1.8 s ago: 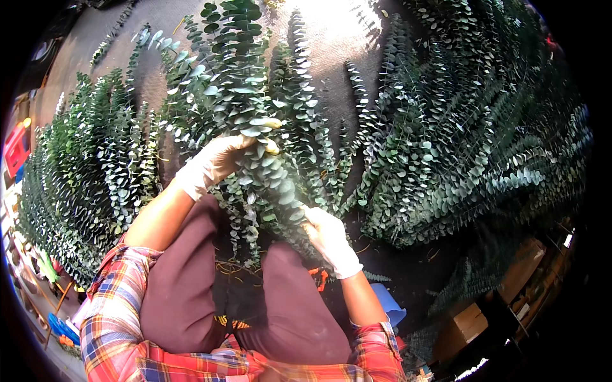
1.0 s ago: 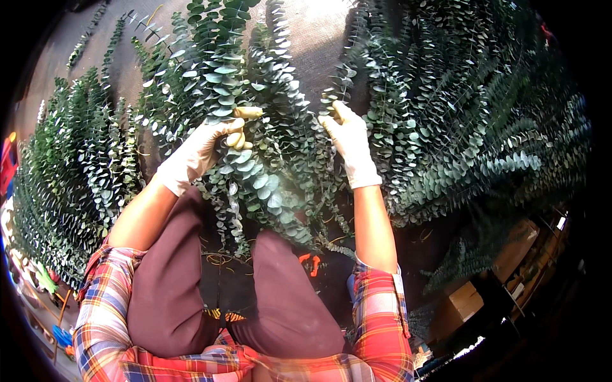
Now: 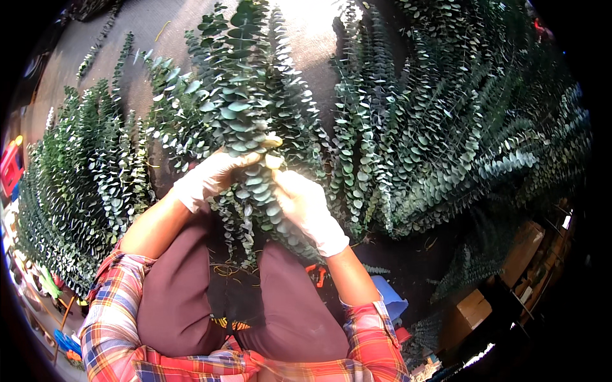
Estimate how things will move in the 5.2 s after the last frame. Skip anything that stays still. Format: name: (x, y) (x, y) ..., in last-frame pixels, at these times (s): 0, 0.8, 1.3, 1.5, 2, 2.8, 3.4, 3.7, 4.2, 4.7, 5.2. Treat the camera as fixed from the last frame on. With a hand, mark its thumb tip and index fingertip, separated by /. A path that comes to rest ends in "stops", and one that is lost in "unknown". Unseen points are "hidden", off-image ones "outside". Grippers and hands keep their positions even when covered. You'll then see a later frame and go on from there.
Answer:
large eucalyptus bunch: (249, 134) (251, 130) (242, 135) (243, 134) (239, 132) (237, 143) (252, 138) (241, 142) (243, 141) (245, 136) (236, 135)
left hand: (260, 153)/(277, 142) (265, 147)/(278, 140) (256, 140)/(271, 142) (258, 144)/(269, 143) (258, 145)/(274, 130) (253, 161)/(276, 153) (269, 156)/(287, 139) (259, 154)/(276, 136) (262, 158)/(280, 138) (260, 155)/(279, 145) (254, 161)/(280, 148)
right hand: (277, 191)/(272, 174) (288, 161)/(291, 140) (363, 129)/(373, 117) (357, 140)/(366, 128) (345, 160)/(350, 139) (304, 102)/(310, 92) (304, 143)/(314, 133) (308, 145)/(320, 129) (362, 124)/(361, 113) (293, 198)/(290, 186) (278, 195)/(275, 183)

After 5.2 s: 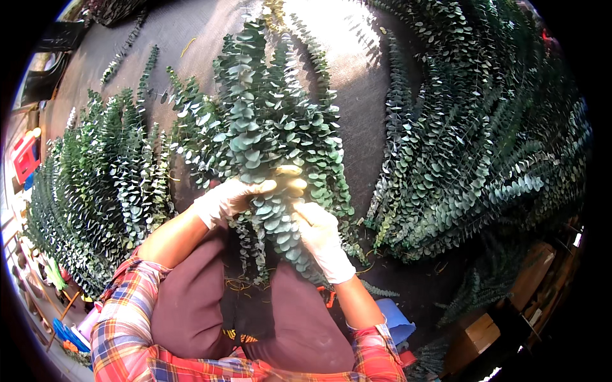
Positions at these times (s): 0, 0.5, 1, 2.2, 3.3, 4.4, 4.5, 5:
large eucalyptus bunch: (256, 158) (251, 161) (273, 147) (259, 153) (257, 155) (260, 154) (258, 156) (252, 153)
single eucalyptus stem: hidden hidden hidden hidden hidden (389, 105) (389, 105) (390, 118)
left hand: (273, 184)/(298, 172) (265, 191)/(286, 187) (284, 164)/(297, 164) (271, 173)/(292, 161) (269, 178)/(280, 177) (270, 182)/(290, 165) (268, 181)/(286, 167) (268, 171)/(280, 165)
right hand: (294, 217)/(291, 205) (291, 229)/(287, 216) (324, 157)/(329, 145) (302, 246)/(299, 230) (374, 144)/(386, 135) (290, 218)/(286, 208) (287, 219)/(284, 207) (381, 140)/(397, 128)

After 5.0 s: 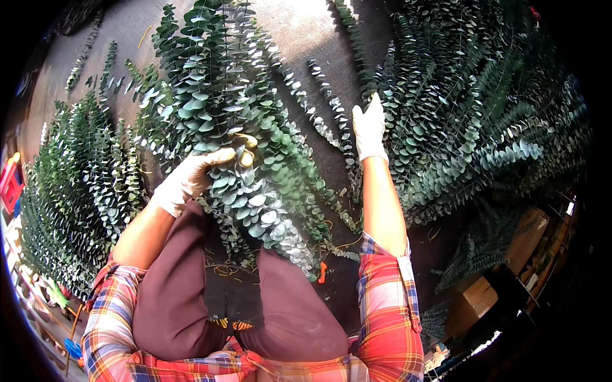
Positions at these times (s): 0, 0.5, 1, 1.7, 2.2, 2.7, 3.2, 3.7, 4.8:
large eucalyptus bunch: (215, 134) (210, 129) (221, 133) (216, 131) (214, 135) (222, 137) (241, 133) (243, 134) (227, 144)
single eucalyptus stem: (365, 81) (294, 100) (241, 124) hidden hidden hidden hidden hidden hidden
left hand: (232, 151)/(248, 142) (221, 148)/(242, 131) (231, 158)/(251, 136) (226, 153)/(244, 139) (224, 155)/(242, 138) (229, 154)/(250, 143) (250, 145)/(272, 125) (244, 150)/(261, 137) (237, 167)/(263, 142)
right hand: (358, 105)/(375, 92) (314, 148)/(315, 134) (264, 191)/(257, 174) (373, 121)/(388, 115) (376, 133)/(381, 124) (326, 121)/(327, 119) (379, 106)/(368, 96) (285, 116)/(290, 108) (391, 133)/(391, 125)

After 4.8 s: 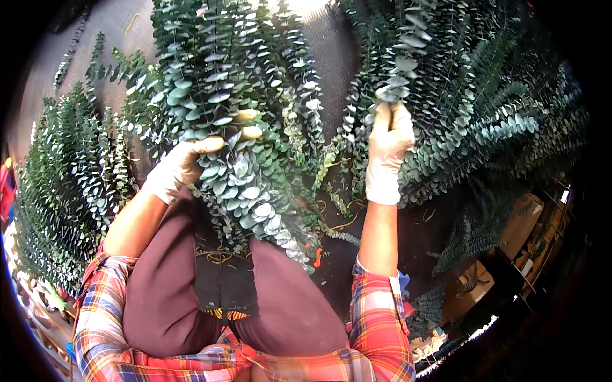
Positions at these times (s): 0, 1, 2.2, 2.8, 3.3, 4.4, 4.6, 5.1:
large eucalyptus bunch: (210, 119) (212, 112) (213, 111) (210, 114) (230, 113) (469, 338) (446, 348) (377, 332)
left hand: (220, 141)/(248, 117) (220, 143)/(243, 126) (222, 137)/(232, 131) (227, 134)/(246, 119) (233, 148)/(243, 144) (422, 366)/(433, 356) outside/(426, 365) (221, 190)/(249, 130)
right hand: (382, 105)/(382, 97) (323, 110)/(332, 96) (241, 107)/(241, 98) (324, 89)/(336, 69) (271, 161)/(282, 137) (390, 334)/(414, 326) (394, 335)/(406, 333) (378, 327)/(381, 328)

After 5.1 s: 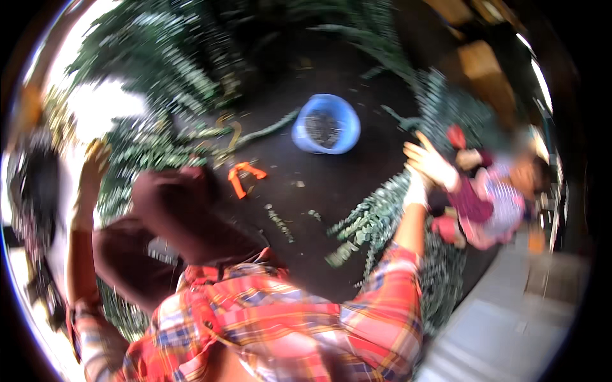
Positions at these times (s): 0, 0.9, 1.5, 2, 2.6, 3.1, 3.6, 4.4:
bundle of short eucalyptus stems: (143, 158) (143, 158) (139, 175) (64, 174) (113, 295) (131, 288) (116, 281) (116, 281)
left hand: (93, 150)/(97, 140) (136, 211)/(143, 225) (135, 169)/(139, 167) (37, 168)/(33, 159) (87, 305)/(86, 301) (118, 291)/(108, 290) (132, 306)/(115, 312) (131, 330)/(130, 321)
right hand: (407, 167)/(414, 165) (181, 135)/(179, 113) (136, 163)/(144, 163) (44, 148)/(45, 161) (89, 284)/(99, 280) (125, 256)/(131, 256) (147, 293)/(158, 283) (123, 297)/(125, 295)

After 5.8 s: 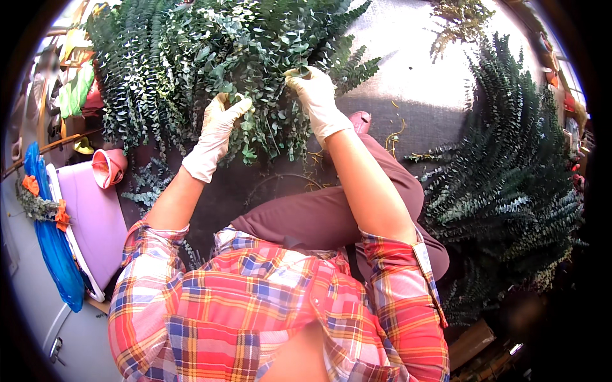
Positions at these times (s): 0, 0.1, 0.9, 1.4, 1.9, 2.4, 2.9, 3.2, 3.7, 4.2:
single eucalyptus stem: hidden hidden (278, 59) (376, 43) (399, 67) (516, 143) (465, 174) (455, 164) (430, 144) (433, 141)
left hand: (247, 100)/(240, 96) (248, 102)/(241, 97) (226, 87)/(233, 85) (288, 61)/(286, 37) (246, 34)/(248, 9) (270, 67)/(281, 56) (478, 175)/(476, 158) (465, 165)/(460, 169) (444, 156)/(439, 158) (438, 158)/(435, 158)
right hand: (287, 80)/(285, 75) (283, 74)/(289, 77) (262, 77)/(256, 69) (369, 8)/(347, 1) (431, 37)/(420, 26) (509, 123)/(503, 109) (445, 196)/(432, 180) (436, 182)/(420, 170) (409, 162)/(400, 160) (419, 161)/(414, 160)

